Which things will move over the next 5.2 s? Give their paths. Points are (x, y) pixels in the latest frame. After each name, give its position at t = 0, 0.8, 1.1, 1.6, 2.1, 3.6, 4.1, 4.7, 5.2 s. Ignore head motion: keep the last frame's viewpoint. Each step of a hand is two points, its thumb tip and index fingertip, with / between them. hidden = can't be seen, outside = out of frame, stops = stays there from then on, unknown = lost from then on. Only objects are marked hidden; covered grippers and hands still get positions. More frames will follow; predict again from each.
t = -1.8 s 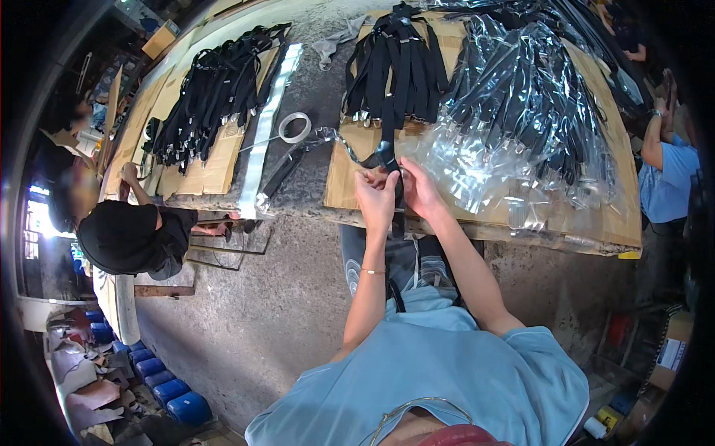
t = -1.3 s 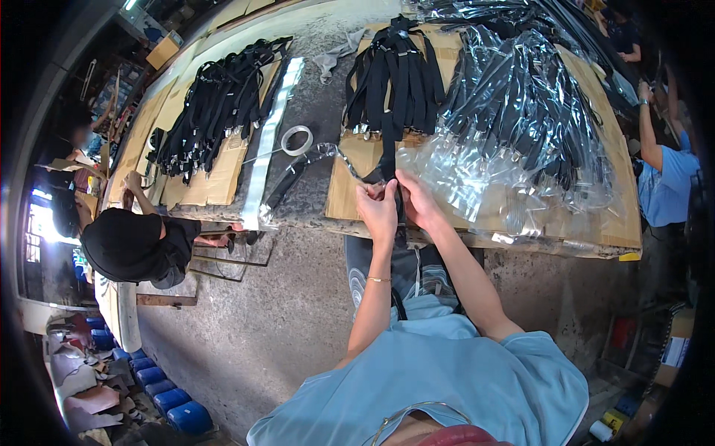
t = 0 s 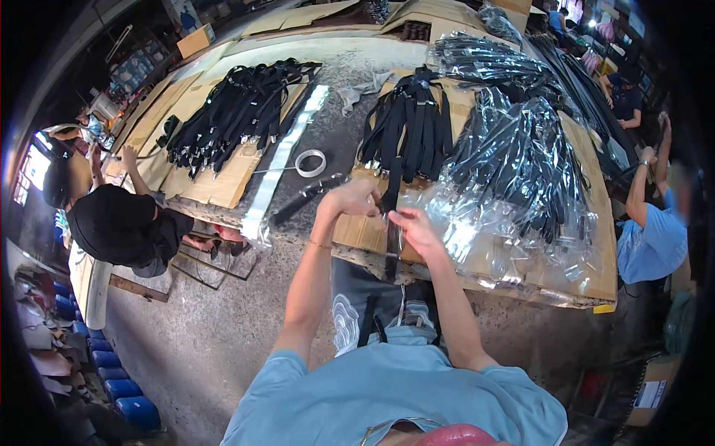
black suspenders with metal clips: (390, 202) (452, 166) (527, 146) (557, 135) (540, 176) hidden hidden hidden hidden
clear plastic sleeve: (393, 245) (454, 218) (531, 185) (550, 162) (539, 198) hidden hidden hidden hidden
left hand: (376, 213)/(375, 203) (444, 196)/(443, 141) (482, 283)/(502, 255) (424, 193)/(420, 193) (427, 193)/(422, 196) (424, 189)/(422, 193) (419, 237)/(419, 232) (345, 261)/(346, 262) (339, 349)/(340, 346)
right hand: (391, 215)/(386, 214) (468, 142)/(468, 105) (562, 87)/(575, 48) (594, 81)/(609, 63) (554, 108)/(555, 91) (441, 215)/(440, 207) (434, 219)/(425, 211) (413, 205)/(413, 200) (432, 190)/(435, 189)

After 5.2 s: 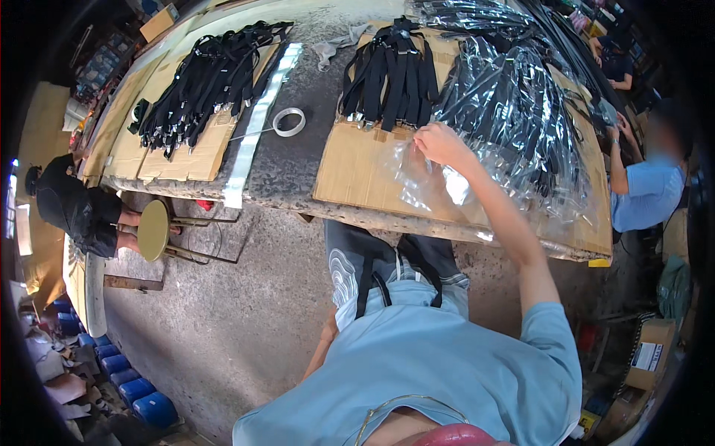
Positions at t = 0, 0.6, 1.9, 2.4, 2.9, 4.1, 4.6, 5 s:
black suspenders with metal clips: hidden hidden hidden hidden (390, 89) (391, 94) (381, 87) (374, 84)
left hand: (337, 314)/(338, 311) (332, 337)/(332, 335) (325, 297)/(325, 299) (295, 280)/(295, 283) (375, 130)/(365, 128) (361, 139)/(356, 132) (361, 139)/(357, 131) (354, 138)/(349, 130)
right hand: (419, 141)/(421, 141) (426, 149)/(438, 150) (419, 52)/(425, 55) (424, 84)/(435, 84) (405, 121)/(423, 126) (423, 112)/(428, 106) (430, 90)/(429, 92) (400, 119)/(396, 119)

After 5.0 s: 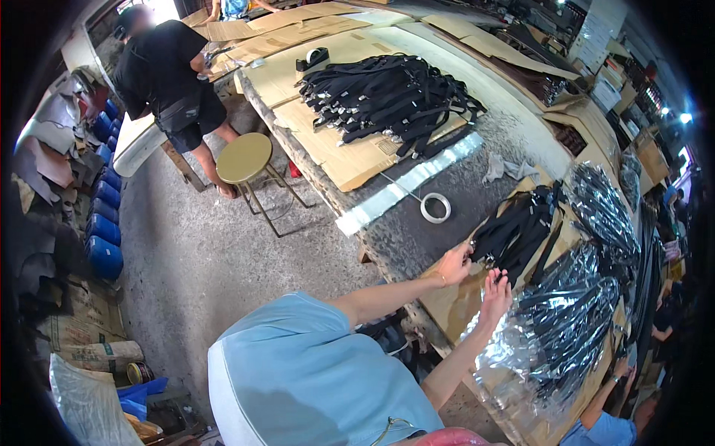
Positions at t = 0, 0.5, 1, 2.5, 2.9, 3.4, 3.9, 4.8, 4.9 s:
clear plastic sleeve: hidden hidden hidden hidden (411, 184) (405, 183) (417, 174) (332, 68) (338, 93)
left hand: (468, 259)/(470, 250) (467, 254)/(469, 246) (468, 257)/(471, 248) (385, 240)/(393, 230) (344, 218)/(350, 213) (351, 188)/(352, 184) (363, 176)/(357, 176) outside (254, 77)/(254, 67)
right hand: (507, 278)/(504, 272) (493, 278)/(486, 278) (483, 273)/(478, 276) (477, 265)/(473, 272) stops

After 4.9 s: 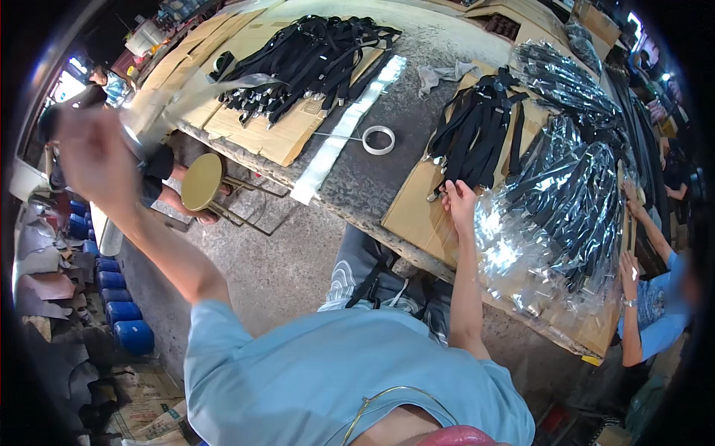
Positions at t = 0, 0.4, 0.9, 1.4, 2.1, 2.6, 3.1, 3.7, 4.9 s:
black suspenders with metal clips: (469, 145) (466, 146) (464, 154) (462, 153) (464, 153) (463, 152) (462, 155) (459, 153) (449, 178)
clear plastic sleeve: (195, 95) (332, 259) (367, 273) (426, 210) (431, 208) (430, 208) (431, 209) (430, 212) (426, 219)
left hand: (129, 127)/(125, 120) (374, 310)/(376, 306) (386, 285)/(387, 285) (436, 193)/(431, 194) (440, 187)/(439, 191) (438, 194)/(436, 194) (438, 197)/(435, 195) (438, 197)/(438, 196) (439, 199)/(440, 204)
right hand: (449, 179)/(448, 191) (447, 181)/(446, 189) (447, 182)/(446, 190) (445, 186)/(446, 191) (444, 188)/(447, 188) (457, 181)/(451, 188) (449, 181)/(456, 192) (446, 179)/(448, 186) (455, 173)/(447, 175)

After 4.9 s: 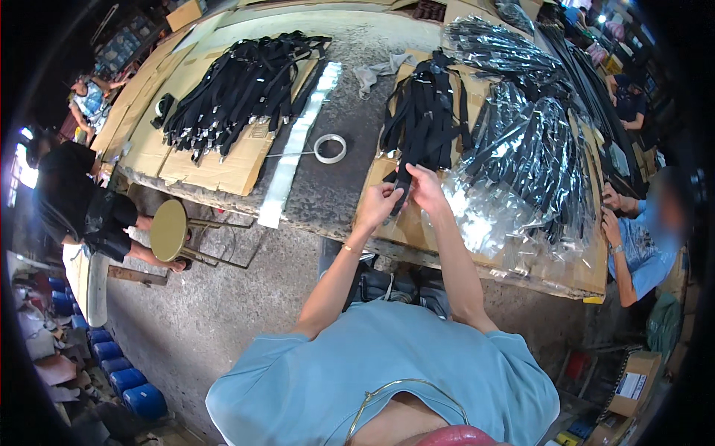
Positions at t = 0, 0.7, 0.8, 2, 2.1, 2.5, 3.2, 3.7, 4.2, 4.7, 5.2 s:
black suspenders with metal clips: (407, 167) (408, 179) (409, 180) (412, 157) (414, 151) (414, 175) (411, 179) (410, 181) (404, 151) (428, 148) (424, 151)
clear plastic sleeve: (394, 212) (375, 227) (375, 228) (400, 227) (402, 226) (390, 226) (397, 230) (402, 232) (370, 209) (359, 197) (357, 178)
left hand: (402, 190)/(405, 194) (403, 181)/(402, 182) (405, 188)/(404, 189) (414, 164)/(413, 167) (414, 159)/(410, 166) (418, 178)/(418, 182) (408, 185)/(403, 175) (409, 179)/(403, 164) (388, 135)/(384, 124) (420, 82)/(411, 67) (272, 230)/(260, 220)
right hand: (412, 161)/(405, 165) (426, 147)/(412, 149) (431, 146)/(418, 146) (422, 144)/(401, 129) (428, 150)/(404, 146) (433, 149)/(421, 156) (417, 160)/(417, 151) (416, 161)/(415, 154) (425, 208)/(421, 208) (406, 237)/(396, 248) (404, 208)/(399, 221)

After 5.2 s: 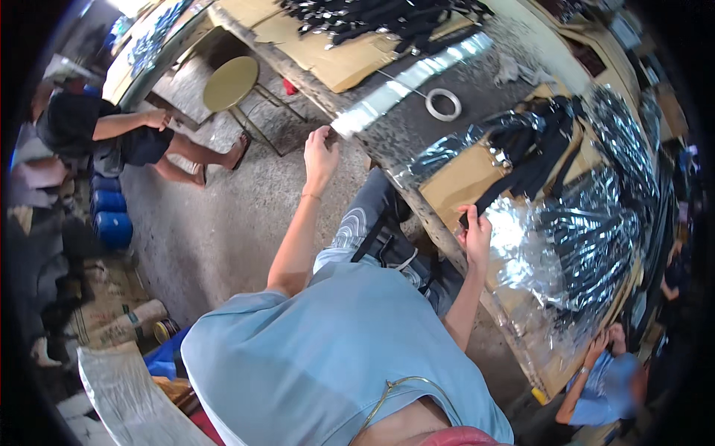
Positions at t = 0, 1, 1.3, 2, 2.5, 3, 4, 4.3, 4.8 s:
clear plastic sleeve: hidden (408, 84) (411, 81) (398, 71) outside (280, 149) (461, 222) (462, 219) (470, 214)
left hand: (339, 141)/(333, 125) (359, 95)/(358, 92) (360, 102)/(354, 100) (349, 20)/(356, 23) outside (329, 181)/(329, 177) (471, 209)/(467, 211) (466, 207)/(463, 208) (471, 203)/(465, 206)
right hand: (473, 206)/(460, 213) (471, 206)/(459, 212) (472, 206)/(460, 212) (474, 207)/(462, 211) (474, 205)/(463, 207) (472, 206)/(464, 209) (472, 211)/(470, 211) (466, 213)/(466, 212) (473, 213)/(475, 212)

